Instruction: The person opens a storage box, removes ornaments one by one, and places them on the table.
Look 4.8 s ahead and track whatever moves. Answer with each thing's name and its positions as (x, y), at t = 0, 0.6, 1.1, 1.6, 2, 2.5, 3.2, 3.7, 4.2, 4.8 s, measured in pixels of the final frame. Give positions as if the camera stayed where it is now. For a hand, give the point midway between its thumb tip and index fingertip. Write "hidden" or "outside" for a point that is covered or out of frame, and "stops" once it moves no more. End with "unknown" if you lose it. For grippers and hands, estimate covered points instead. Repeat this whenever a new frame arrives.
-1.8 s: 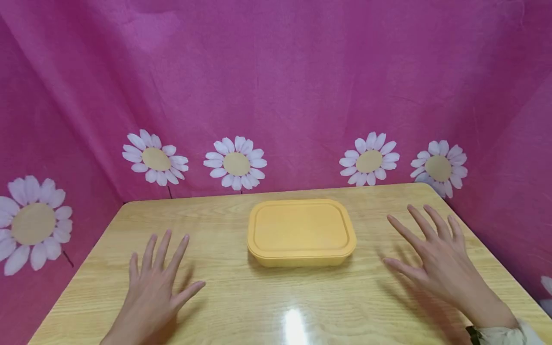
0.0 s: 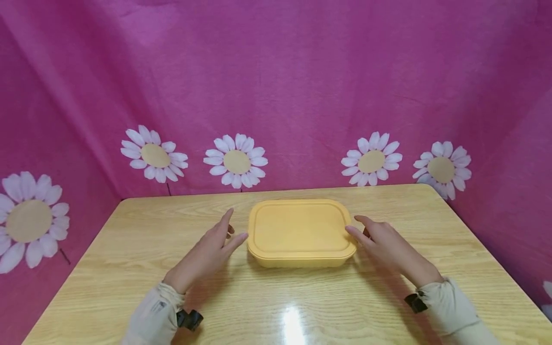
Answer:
yellow plastic lid: (301, 228) (300, 226) (299, 225) (299, 223) (298, 221) (300, 225) (304, 274) (303, 309) (306, 307) (306, 305)
left hand: (246, 218) (260, 231) (259, 230) (259, 229) (257, 228) (254, 231) (248, 273) (244, 312) (252, 309) (253, 301)
right hand: (349, 220) (345, 222) (344, 220) (344, 219) (345, 217) (351, 220) (359, 268) (361, 306) (356, 307) (355, 299)

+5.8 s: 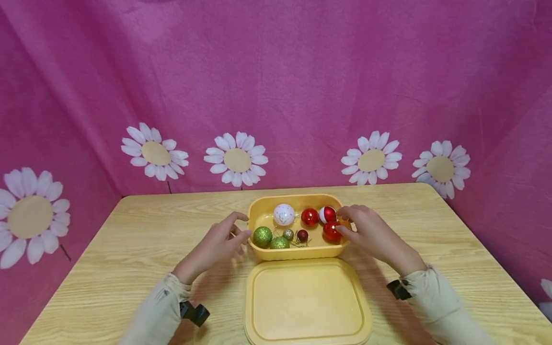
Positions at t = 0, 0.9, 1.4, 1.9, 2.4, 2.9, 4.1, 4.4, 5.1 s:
shiny red ball ornament: (332, 233) (330, 234) (329, 234) (329, 235) (333, 228) (349, 209) (362, 222) (361, 222) (369, 221)
right hand: (338, 221) (325, 227) (324, 229) (325, 229) (329, 222) (347, 204) (356, 217) (357, 217) (360, 208)

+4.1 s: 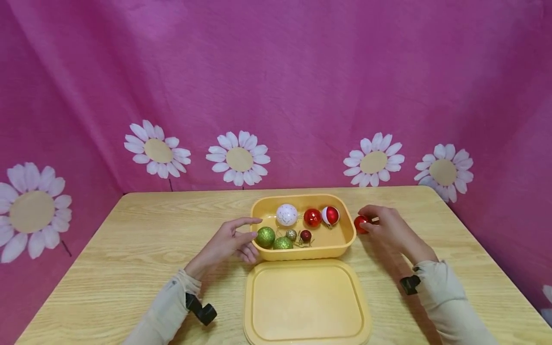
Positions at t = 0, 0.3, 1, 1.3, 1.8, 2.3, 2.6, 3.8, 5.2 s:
red and white ball ornament: (329, 216) (329, 216) (329, 216) (329, 216) (329, 214) (326, 218) (326, 218) (337, 208) (391, 197)
right hand: (357, 219) (358, 219) (362, 210) (353, 204) (325, 211) (325, 216) (324, 216) (332, 209) (383, 197)

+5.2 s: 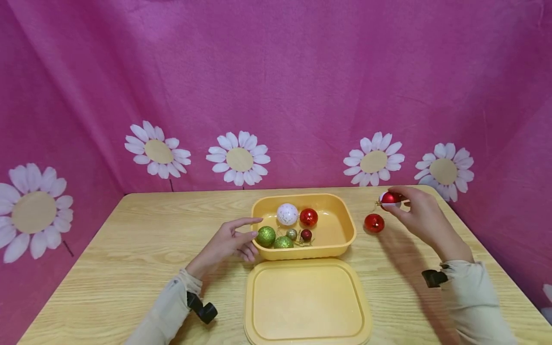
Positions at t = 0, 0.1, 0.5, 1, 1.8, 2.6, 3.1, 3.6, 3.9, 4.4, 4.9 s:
red and white ball ornament: (390, 200) (393, 203) (398, 215) (386, 222) (380, 234) stops
right hand: (383, 198) (387, 200) (391, 212) (380, 217) (380, 214) (358, 206) (324, 204) (310, 212) (308, 217) stops

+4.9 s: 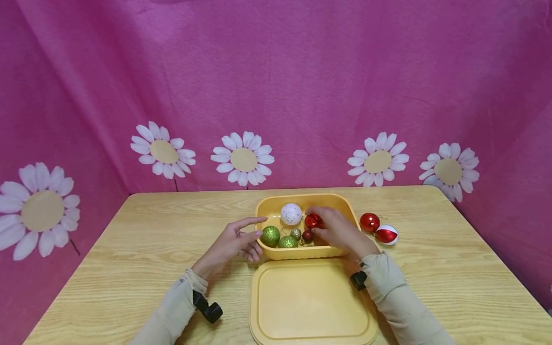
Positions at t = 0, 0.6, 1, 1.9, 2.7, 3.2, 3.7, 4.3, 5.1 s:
shiny red ball ornament: (313, 221) (313, 221) (319, 216) (341, 215) (369, 208) (390, 205) (392, 212) (388, 220) (388, 219)
right hand: (310, 220) (310, 219) (315, 213) (336, 215) (362, 209) (384, 206) (390, 209) (386, 213) (389, 210)

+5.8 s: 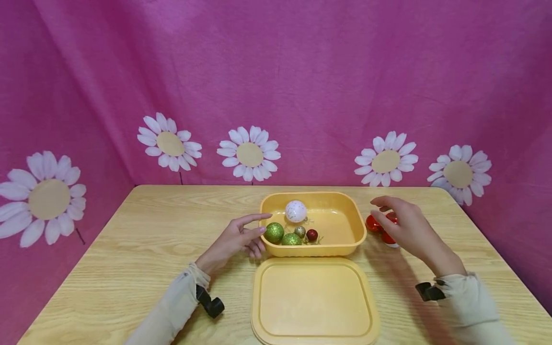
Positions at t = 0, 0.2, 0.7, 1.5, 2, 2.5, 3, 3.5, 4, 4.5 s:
white glitter ball ornament: (296, 211) (296, 211) (296, 211) (296, 211) (295, 210) (302, 216) (302, 217) (301, 217) (303, 214) (309, 217)
right hand: (370, 207) (358, 208) (338, 204) (301, 205) (292, 212) (299, 212) (299, 214) (298, 213) (299, 210) (306, 214)

